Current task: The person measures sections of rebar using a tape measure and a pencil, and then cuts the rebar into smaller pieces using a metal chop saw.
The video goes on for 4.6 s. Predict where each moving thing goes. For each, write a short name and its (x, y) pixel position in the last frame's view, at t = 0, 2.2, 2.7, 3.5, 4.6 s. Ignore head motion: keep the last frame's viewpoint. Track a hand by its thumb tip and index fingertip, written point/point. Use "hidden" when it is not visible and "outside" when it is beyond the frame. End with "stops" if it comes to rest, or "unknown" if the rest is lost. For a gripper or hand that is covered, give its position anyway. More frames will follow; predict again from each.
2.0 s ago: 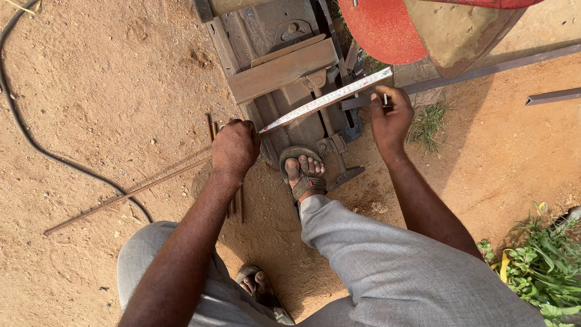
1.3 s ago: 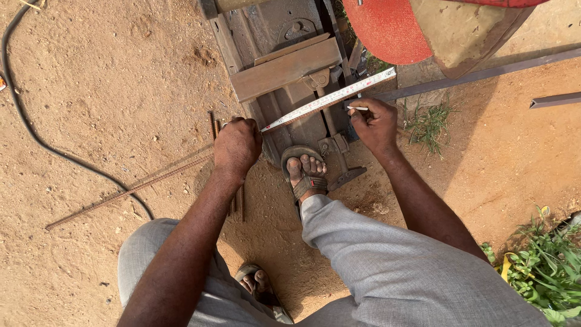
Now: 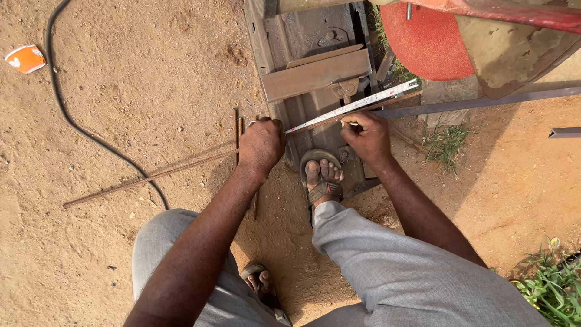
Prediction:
blue tape measure: (327, 116) (267, 189) stops
short white pencil: (350, 123) (312, 124) stops
long rusty rebar: (232, 152) (210, 89) (217, 91) (221, 84) (205, 104)
red and beige chop saw: (422, 35) (419, 9) (405, 62) (409, 47) outside
left hand: (281, 132)/(275, 134) (210, 90)/(206, 93) (215, 91)/(212, 96) (218, 86)/(217, 89) (200, 111)/(192, 122)
right hand: (345, 125)/(344, 121) outside (467, 111)/(497, 6) (462, 110)/(511, 21) (431, 30)/(417, 20)

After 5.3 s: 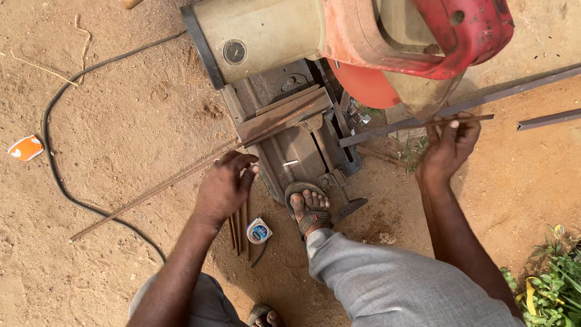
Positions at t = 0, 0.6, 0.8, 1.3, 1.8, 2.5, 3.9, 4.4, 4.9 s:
short white pencil: (290, 163) (290, 163) (290, 163) (290, 163) hidden hidden (287, 164) (274, 190) (289, 208)
long rusty rebar: (200, 166) (200, 166) (200, 166) (200, 166) (200, 166) (200, 166) (204, 165) (167, 129) (85, 203)
short rusty rebar piece: (457, 120) (333, 108) (340, 107) (337, 116) (340, 123) (344, 123) hidden hidden outside
left hand: (256, 169)/(255, 163) (307, 129)/(299, 133) (317, 123)/(307, 124) (303, 136)/(299, 147) (314, 160)/(318, 155) (326, 173)/(320, 160) (247, 140)/(250, 136) (138, 180)/(139, 165) (40, 221)/(29, 209)
right hand: (453, 120)/(456, 119) (339, 113)/(334, 104) (347, 108)/(345, 99) (351, 108)/(346, 98) (358, 106)/(350, 90) (356, 110)/(347, 91) (288, 165)/(290, 161) (271, 185)/(270, 179) (289, 211)/(290, 206)

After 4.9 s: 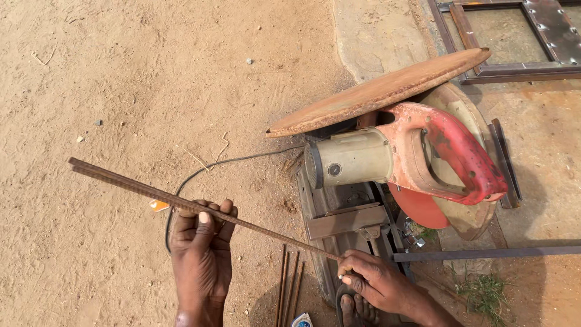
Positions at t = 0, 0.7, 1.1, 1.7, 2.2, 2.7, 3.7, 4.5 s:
blue tape measure: (302, 322) (302, 322) (302, 322) (302, 322) (302, 322) (302, 322) (351, 265) (375, 239)
short white pencil: (345, 277) (373, 278) (369, 276) (362, 260) (350, 275) (341, 275) hidden hidden
long rusty rebar: (222, 216) (293, 220) (294, 217) (408, 231) (410, 261) (352, 253) (349, 252) (295, 258)
short rusty rebar piece: (123, 183) (243, 196) (245, 189) (259, 221) (275, 240) stops
left hand: (207, 214)/(205, 206) (283, 217)/(281, 211) (282, 212)/(270, 197) (246, 240)/(247, 230) (311, 273)/(313, 269) (278, 267)/(280, 264) (362, 280)/(360, 272) (340, 253)/(335, 251)
right hand: (345, 279)/(345, 278) (380, 282)/(379, 279) (376, 278)/(374, 276) (370, 266)/(372, 261) (357, 280)/(354, 276) (346, 275)/(342, 275) (358, 273)/(360, 275) (471, 226)/(474, 238)

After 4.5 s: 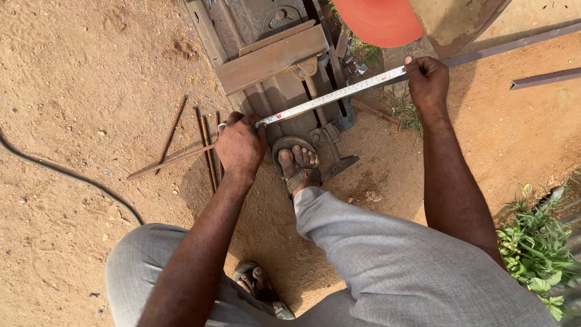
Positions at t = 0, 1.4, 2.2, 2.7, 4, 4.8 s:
blue tape measure: (304, 108) (296, 110) (188, 225) stops
short white pencil: hidden (344, 111) (310, 120) (280, 127) stops
long rusty rebar: (207, 148) (271, 125) (267, 130) (220, 95) (214, 68) (217, 72)
red and beige chop saw: (381, 20) (381, 20) (381, 20) (381, 20) (363, 48) (367, 33)
left hand: (262, 127)/(256, 125) (261, 130)/(252, 123) (204, 157)/(207, 154) (197, 110)/(195, 108) (211, 69)/(208, 74) (211, 76)/(209, 79)
right hand: (406, 59)/(407, 74) (341, 111)/(341, 111) (275, 156)/(269, 143) (329, 149)/(333, 140) (439, 71)/(427, 68) (408, 93)/(444, 1)

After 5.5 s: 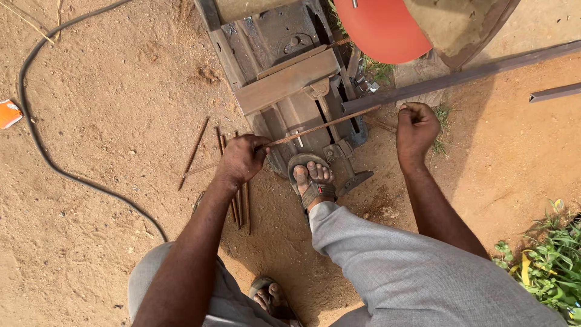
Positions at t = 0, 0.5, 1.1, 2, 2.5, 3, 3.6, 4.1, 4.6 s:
blue tape measure: (219, 237) (219, 237) (209, 236) (315, 166) (296, 128) (295, 131) (288, 136) (287, 135) (249, 135)
short white pencil: (300, 140) (305, 140) (305, 154) hidden hidden hidden (319, 132) (313, 133) (298, 160)
long rusty rebar: (283, 140) (311, 130) (307, 127) (307, 127) (307, 127) (301, 131) (295, 136) (293, 136) (308, 127)
left hand: (267, 150)/(271, 148) (249, 139)/(252, 142) (216, 244)/(222, 221) (326, 185)/(321, 151) (239, 142)/(242, 137) (255, 143)/(250, 141) (257, 145)/(249, 143) (260, 145)/(251, 142) (237, 146)/(225, 129)
right hand: (404, 108)/(402, 106) (305, 146)/(310, 147) (309, 160)/(315, 160) (320, 155)/(318, 155) (403, 89)/(408, 105) (396, 90)/(397, 92) (318, 134)/(316, 126) (317, 137)/(316, 132) (326, 143)/(323, 134)

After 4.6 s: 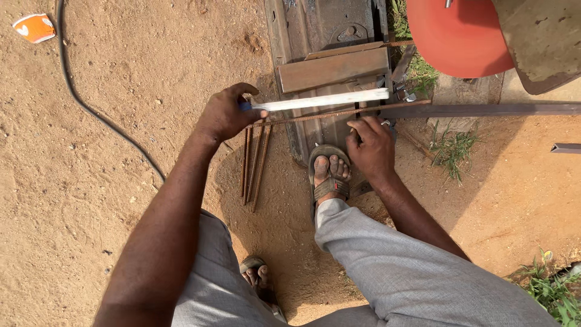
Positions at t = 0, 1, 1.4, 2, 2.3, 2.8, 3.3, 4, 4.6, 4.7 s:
blue tape measure: (281, 105) (194, 98) (194, 98) (194, 98) (194, 98) (194, 98) (194, 98) (194, 98) (192, 100) (188, 104)
long rusty rebar: (336, 114) (328, 55) (335, 43) hidden hidden hidden hidden (351, 102) (344, 98) (344, 98)
red and beige chop saw: (458, 32) (458, 32) (450, 38) (439, 46) (425, 66) (435, 54) (430, 50) (434, 23) stops
left hand: (262, 116)/(253, 96) (293, 72)/(292, 64) (311, 54)/(301, 47) (310, 45)/(300, 40) (310, 48)/(300, 40) (317, 60)/(301, 46) (304, 52)/(300, 46) (301, 113)/(309, 110) (207, 129)/(211, 105) (193, 137)/(206, 109)
right hand: (351, 133)/(349, 124) outside unknown

